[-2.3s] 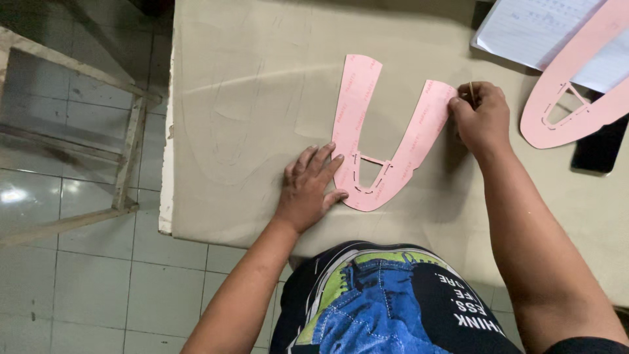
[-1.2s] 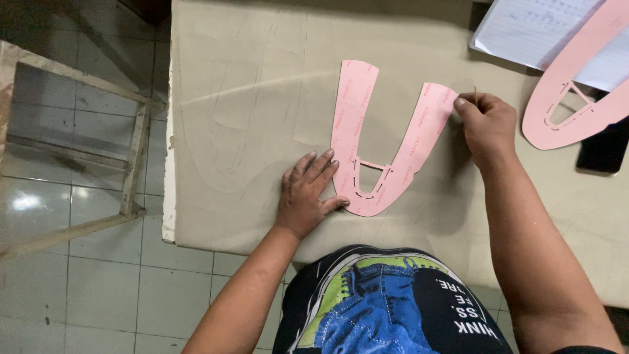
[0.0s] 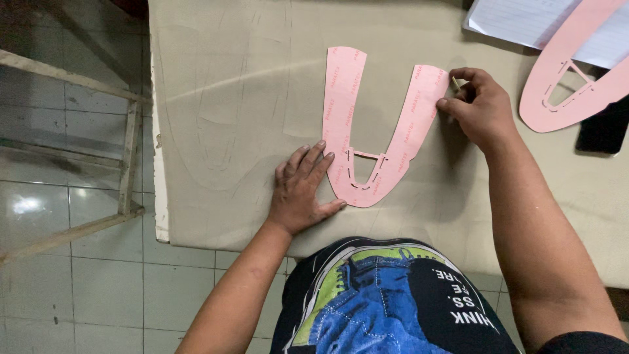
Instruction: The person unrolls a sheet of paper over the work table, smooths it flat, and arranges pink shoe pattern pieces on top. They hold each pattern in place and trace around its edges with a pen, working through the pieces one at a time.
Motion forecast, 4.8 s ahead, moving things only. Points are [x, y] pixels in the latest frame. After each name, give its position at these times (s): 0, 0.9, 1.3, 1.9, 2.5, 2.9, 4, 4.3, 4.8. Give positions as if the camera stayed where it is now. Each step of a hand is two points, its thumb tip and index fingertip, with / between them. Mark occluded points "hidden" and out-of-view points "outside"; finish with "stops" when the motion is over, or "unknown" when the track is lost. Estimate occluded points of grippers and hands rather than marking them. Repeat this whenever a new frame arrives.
pink U-shaped shoe pattern: [404, 143] [406, 141] [394, 170] [420, 129] [413, 146] [414, 140] [409, 138] [408, 138] [398, 155]
thin pen refill: [455, 84] [453, 85] [365, 111] hidden hidden hidden [372, 51] [373, 55] [365, 83]
left hand: [341, 207]/[330, 158] [341, 194]/[334, 160] [352, 171]/[338, 150] [369, 170]/[357, 150] [352, 151]/[344, 117] [353, 133]/[346, 101] [332, 137]/[344, 91] [330, 135]/[344, 92] [329, 150]/[342, 89]
right hand: [442, 105]/[454, 78] [443, 105]/[455, 78] [375, 112]/[372, 110] [332, 151]/[332, 150] [339, 65]/[342, 70] [339, 51]/[342, 52] [378, 47]/[381, 45] [381, 54]/[383, 51] [370, 88]/[370, 83]

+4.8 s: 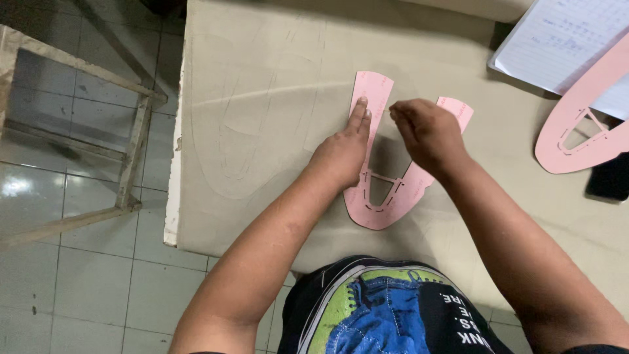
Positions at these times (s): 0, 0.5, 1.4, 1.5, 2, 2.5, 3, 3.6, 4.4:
pink U-shaped shoe pattern: [414, 182] [430, 154] [426, 156] [426, 158] [421, 166] [422, 165] [423, 158] [423, 159] [414, 168]
thin pen refill: [389, 109] [376, 170] [379, 174] [378, 176] [373, 204] [390, 190] [406, 175] [404, 176] [417, 155]
left hand: [345, 170]/[365, 112] [346, 172]/[364, 111] [356, 181]/[364, 108] [357, 181]/[364, 109] [358, 182]/[363, 107] [357, 182]/[364, 108] [357, 180]/[363, 107] [358, 182]/[362, 107] [351, 156]/[358, 107]
right hand: [394, 115]/[394, 109] [385, 175]/[383, 168] [387, 179]/[388, 172] [386, 184]/[385, 177] [384, 209]/[381, 202] [401, 196]/[400, 191] [411, 180]/[414, 175] [414, 182]/[414, 175] [422, 158]/[423, 155]

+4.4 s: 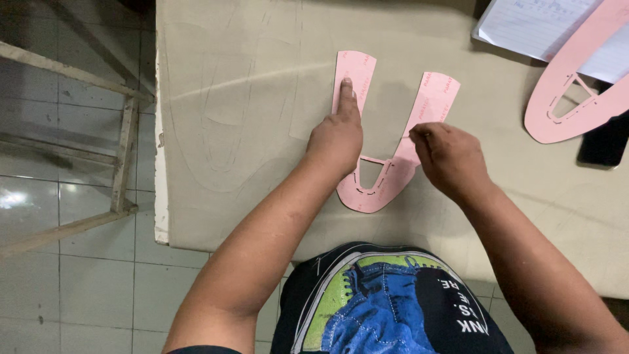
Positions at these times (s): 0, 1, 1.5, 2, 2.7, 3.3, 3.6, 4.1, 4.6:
thin pen refill: [408, 137] [430, 73] [445, 77] [435, 112] [421, 161] [410, 189] [376, 210] hidden hidden
left hand: [341, 142]/[345, 91] [354, 156]/[406, 117] [359, 157]/[408, 113] [356, 166]/[405, 115] [349, 152]/[405, 111] [355, 141]/[394, 88] [348, 174]/[377, 99] [356, 167]/[352, 113] [341, 145]/[348, 115]
right hand: [413, 139]/[414, 137] [438, 67]/[440, 66] [459, 74]/[458, 75] [464, 94]/[469, 92] [425, 168]/[427, 164] [413, 190]/[415, 185] [384, 219]/[386, 212] [361, 213]/[361, 207] [342, 168]/[341, 162]

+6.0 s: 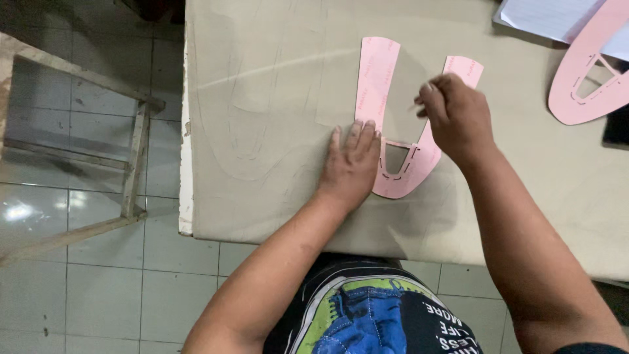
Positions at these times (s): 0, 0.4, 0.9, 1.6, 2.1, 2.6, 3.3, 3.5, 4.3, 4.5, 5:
pink U-shaped shoe pattern: [426, 149] [434, 131] [435, 129] [440, 129] [442, 129] [433, 136] [431, 128] [435, 126] [437, 132] [435, 134] [433, 139]
thin pen refill: [416, 106] [450, 146] [433, 148] [416, 141] [416, 142] [473, 139] [401, 152] [398, 148] [397, 153] [388, 165] [394, 175]
left hand: [374, 159]/[375, 133] [378, 173]/[375, 137] [378, 173]/[377, 138] [379, 174]/[374, 143] [381, 175]/[377, 144] [373, 177]/[368, 143] [372, 193]/[363, 146] [376, 191]/[366, 144] [380, 184]/[372, 139] stops
right hand: [427, 87]/[427, 94] [434, 146]/[431, 142] [418, 148]/[420, 145] [401, 141]/[400, 136] [399, 144]/[399, 141] [478, 128]/[460, 131] [394, 157]/[387, 151] [389, 152]/[385, 143] [391, 160]/[389, 155] [386, 171]/[384, 165] [394, 178]/[391, 173]

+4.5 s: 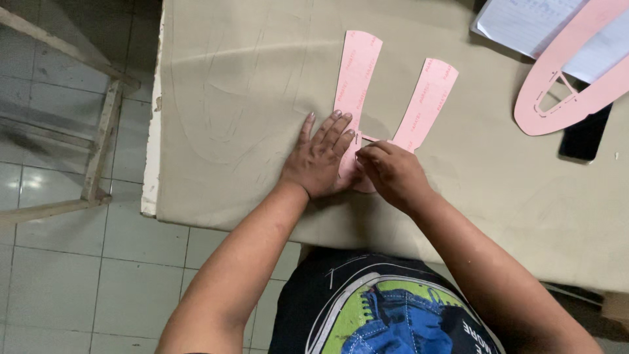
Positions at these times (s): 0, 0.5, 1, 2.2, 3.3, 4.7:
thin pen refill: [364, 155] [369, 167] [365, 173] [391, 171] [410, 143] [413, 149]
right hand: [361, 161]/[360, 155] [369, 169]/[367, 165] [368, 179]/[364, 173] [384, 174]/[383, 170] [400, 145]/[401, 143] [403, 145]/[403, 145]

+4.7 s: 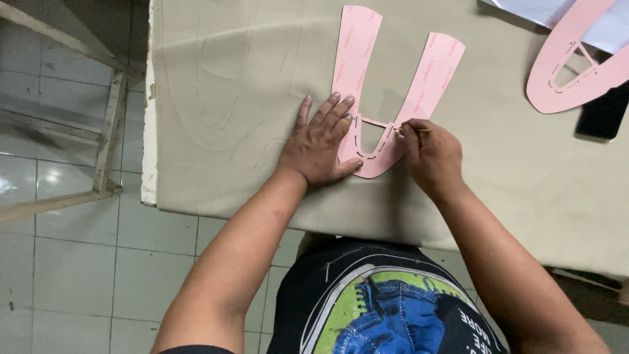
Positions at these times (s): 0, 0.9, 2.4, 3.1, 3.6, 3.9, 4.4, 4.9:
pink U-shaped shoe pattern: [415, 109] [418, 104] outside [453, 63] [463, 61] [473, 62] [475, 49] [460, 52]
thin pen refill: [418, 130] [383, 118] hidden [534, 67] [574, 39] [521, 95] hidden hidden
left hand: [359, 165]/[347, 118] [358, 165]/[347, 121] [351, 154]/[336, 96] [344, 140]/[332, 106] [359, 113]/[349, 115] [382, 112]/[371, 110] [383, 105]/[374, 88] [359, 87]/[356, 53]
right hand: [407, 127]/[407, 126] [372, 120]/[368, 116] outside [516, 57]/[508, 45] [588, 2]/[579, 3] [502, 97]/[497, 94] [488, 119]/[484, 116] [475, 115]/[471, 117]

